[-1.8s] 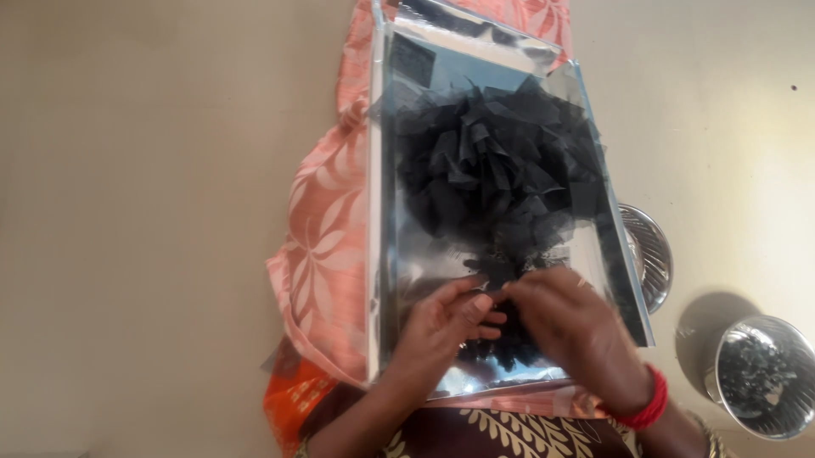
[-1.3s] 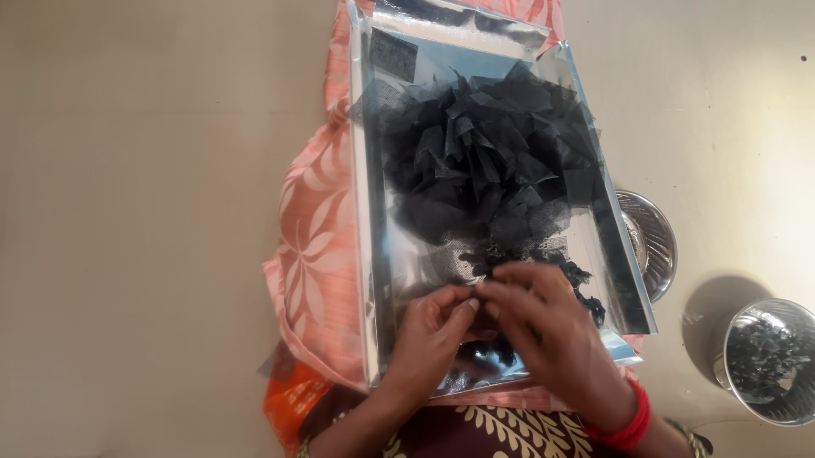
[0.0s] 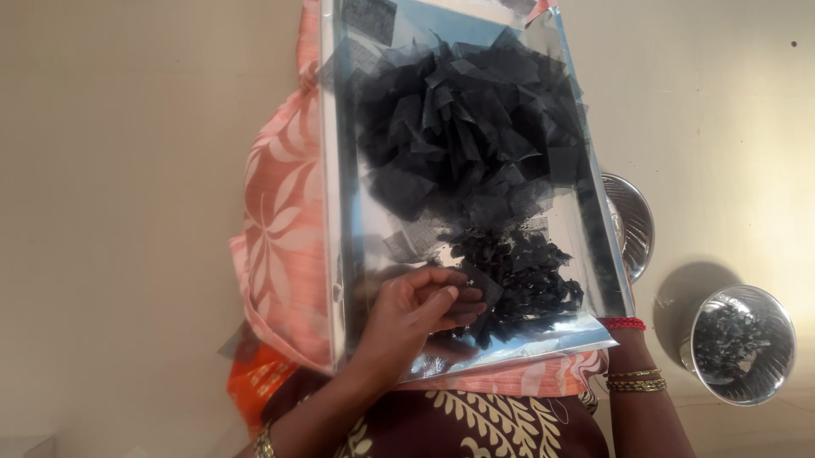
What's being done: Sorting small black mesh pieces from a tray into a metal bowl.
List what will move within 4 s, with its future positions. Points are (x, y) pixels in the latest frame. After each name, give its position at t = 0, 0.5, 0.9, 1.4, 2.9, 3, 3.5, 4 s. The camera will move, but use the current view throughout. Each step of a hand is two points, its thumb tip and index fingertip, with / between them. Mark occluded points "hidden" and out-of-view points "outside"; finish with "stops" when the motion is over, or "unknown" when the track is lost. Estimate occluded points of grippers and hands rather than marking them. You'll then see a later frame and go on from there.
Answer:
small black mesh square: (475, 288) (471, 288) (471, 286) (461, 293) (456, 291) (458, 291) (464, 290) (467, 289)
right hand: (613, 263)/(600, 254) (593, 268)/(595, 258) (644, 242)/(643, 232) (478, 293)/(466, 278) (482, 296)/(470, 281) (494, 292)/(480, 277) (653, 218)/(650, 211) (566, 259)/(555, 244)

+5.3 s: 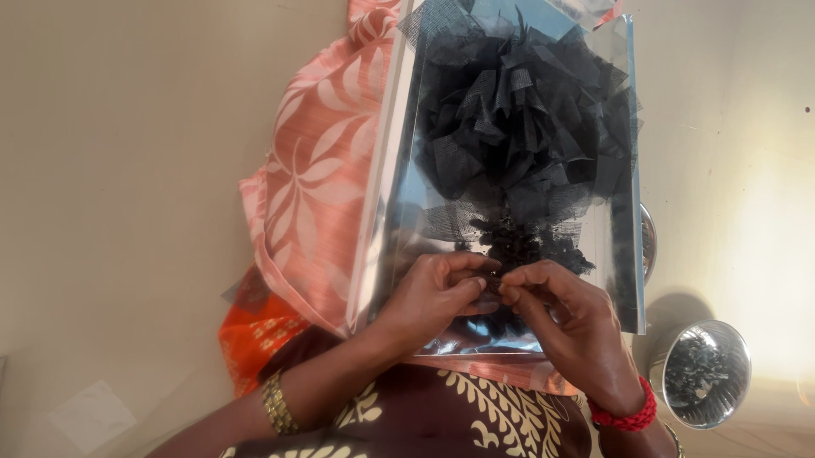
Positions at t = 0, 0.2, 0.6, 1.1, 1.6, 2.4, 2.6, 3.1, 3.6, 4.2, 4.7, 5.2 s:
small black mesh square: (493, 285) (491, 284) (492, 283) (502, 284) (500, 286) (495, 286) (497, 286) (498, 292) (496, 295) (500, 299) (538, 295) (520, 302)
left hand: (484, 280)/(499, 266) (484, 280)/(499, 267) (484, 279)/(500, 268) (483, 277)/(503, 272) (484, 280)/(502, 273) (485, 279)/(505, 271) (485, 282)/(502, 273) (484, 287)/(503, 276) (486, 289)/(500, 275) (492, 295)/(488, 286) (513, 305)/(525, 279) (510, 306)/(516, 281)
right hand: (516, 297)/(509, 286) (521, 296)/(507, 270) (534, 287)/(512, 274) (706, 301)/(697, 294) (551, 318)/(530, 289) (532, 322)/(510, 288) (502, 338)/(508, 290) (514, 312)/(512, 297) (512, 306)/(505, 289) (510, 306)/(502, 290) (543, 295)/(537, 285) (531, 305)/(524, 299)

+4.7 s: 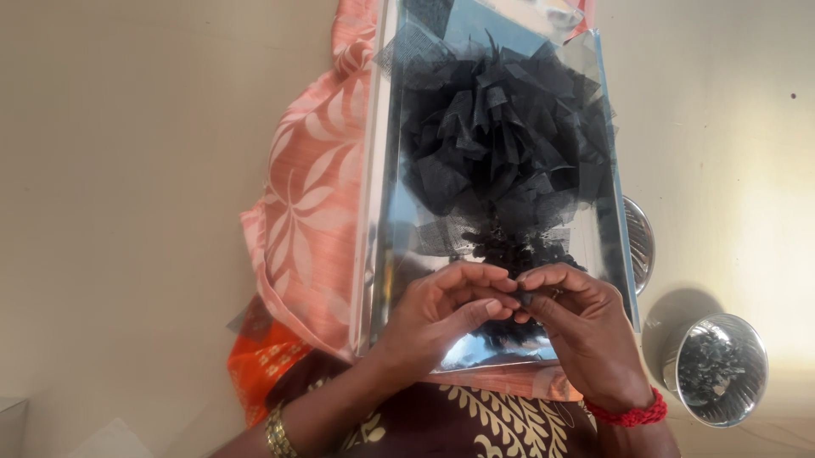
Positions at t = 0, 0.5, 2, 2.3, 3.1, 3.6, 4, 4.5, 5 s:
small black mesh square: (521, 296) (506, 304) (494, 308) (499, 315) (501, 314) (508, 320) (496, 321) (504, 334) hidden
left hand: (494, 308)/(505, 281) (494, 310)/(499, 284) (486, 307)/(485, 298) (493, 319)/(493, 308) (492, 321)/(490, 303) (502, 329)/(496, 325) (492, 326)/(486, 307) (498, 342)/(494, 327) (489, 335)/(482, 322)
right hand: (528, 296)/(522, 287) (516, 307)/(510, 301) (502, 327)/(497, 297) (511, 329)/(502, 312) (502, 341)/(504, 281) (516, 317)/(514, 297) (507, 332)/(523, 278) (512, 342)/(511, 305) (526, 326)/(514, 302)

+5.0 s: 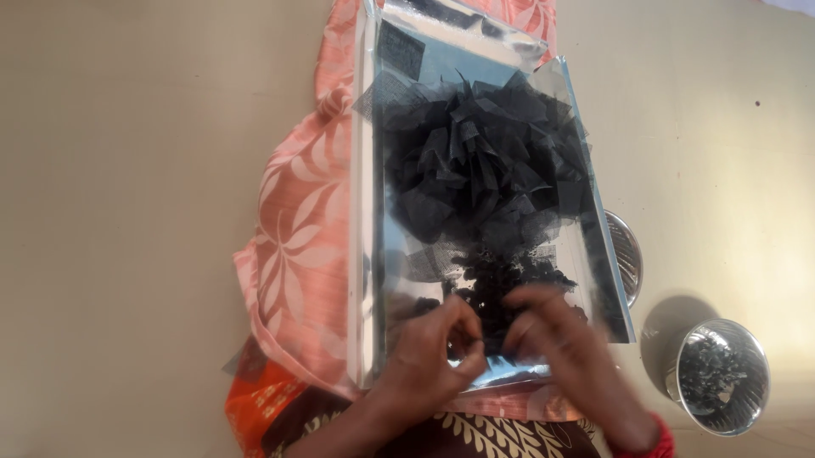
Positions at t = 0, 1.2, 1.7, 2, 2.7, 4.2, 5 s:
small black mesh square: hidden (476, 319) (471, 311) (465, 294) (481, 287) (481, 303) (481, 305)
left hand: (479, 350)/(471, 337) (471, 311)/(474, 307) (463, 303)/(468, 299) (460, 287)/(466, 280) (472, 279)/(485, 275) (470, 295)/(487, 289) (467, 295)/(486, 289)
right hand: (515, 338)/(502, 315) (600, 270)/(591, 257) (582, 241)/(582, 217) (576, 227)/(575, 218) (600, 228)/(593, 224) (500, 305)/(490, 290) (638, 253)/(635, 240)

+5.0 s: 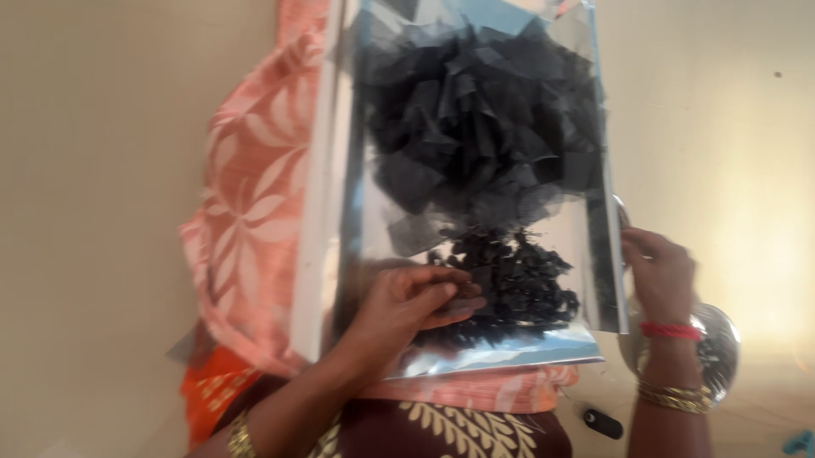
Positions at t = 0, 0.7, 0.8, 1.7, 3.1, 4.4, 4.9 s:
small black mesh square: (463, 296) (469, 296) (466, 297) (465, 300) (496, 296) (490, 301) (486, 306)
left hand: (449, 286)/(469, 279) (453, 286)/(473, 281) (453, 285)/(472, 281) (456, 296)/(474, 285) (476, 319)/(494, 283) (468, 302)/(477, 287) (472, 305)/(482, 290)
right hand: (628, 244)/(626, 230) (490, 331)/(479, 291) (482, 332)/(471, 292) (483, 314)/(474, 296) (506, 299)/(499, 284) (502, 300)/(493, 285) (500, 305)/(486, 293)

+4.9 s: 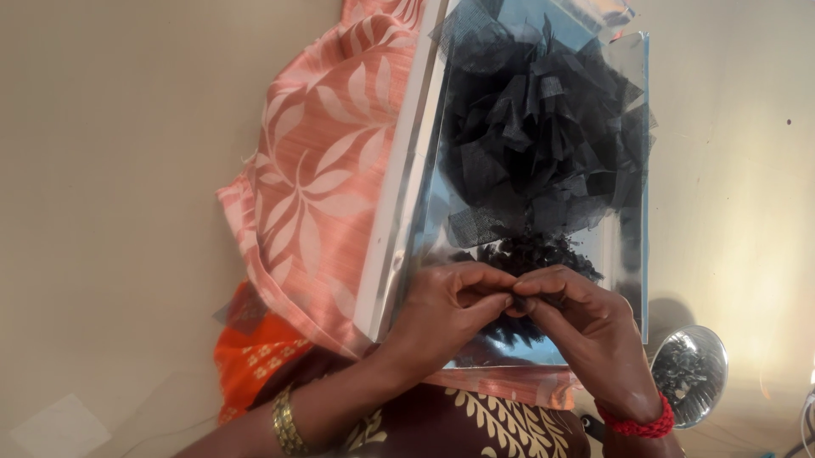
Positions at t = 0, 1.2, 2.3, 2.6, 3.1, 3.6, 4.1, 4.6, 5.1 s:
small black mesh square: (518, 303) (511, 303) (521, 310) (526, 311) (513, 307) (519, 315) (512, 309) (503, 310) hidden
left hand: (507, 300)/(517, 287) (501, 303)/(504, 292) (507, 314)/(508, 299) (519, 322)/(517, 310) (504, 307)/(502, 294) (508, 320)/(507, 301) (502, 310)/(497, 288) (500, 320)/(501, 293) (500, 329)/(497, 308)
right hand: (531, 303)/(519, 290) (524, 313)/(519, 298) (533, 325)/(531, 314) (542, 301)/(536, 296) (510, 336)/(508, 282) (536, 330)/(526, 299) (541, 308)/(551, 266) (538, 351)/(507, 301) (530, 313)/(522, 289)

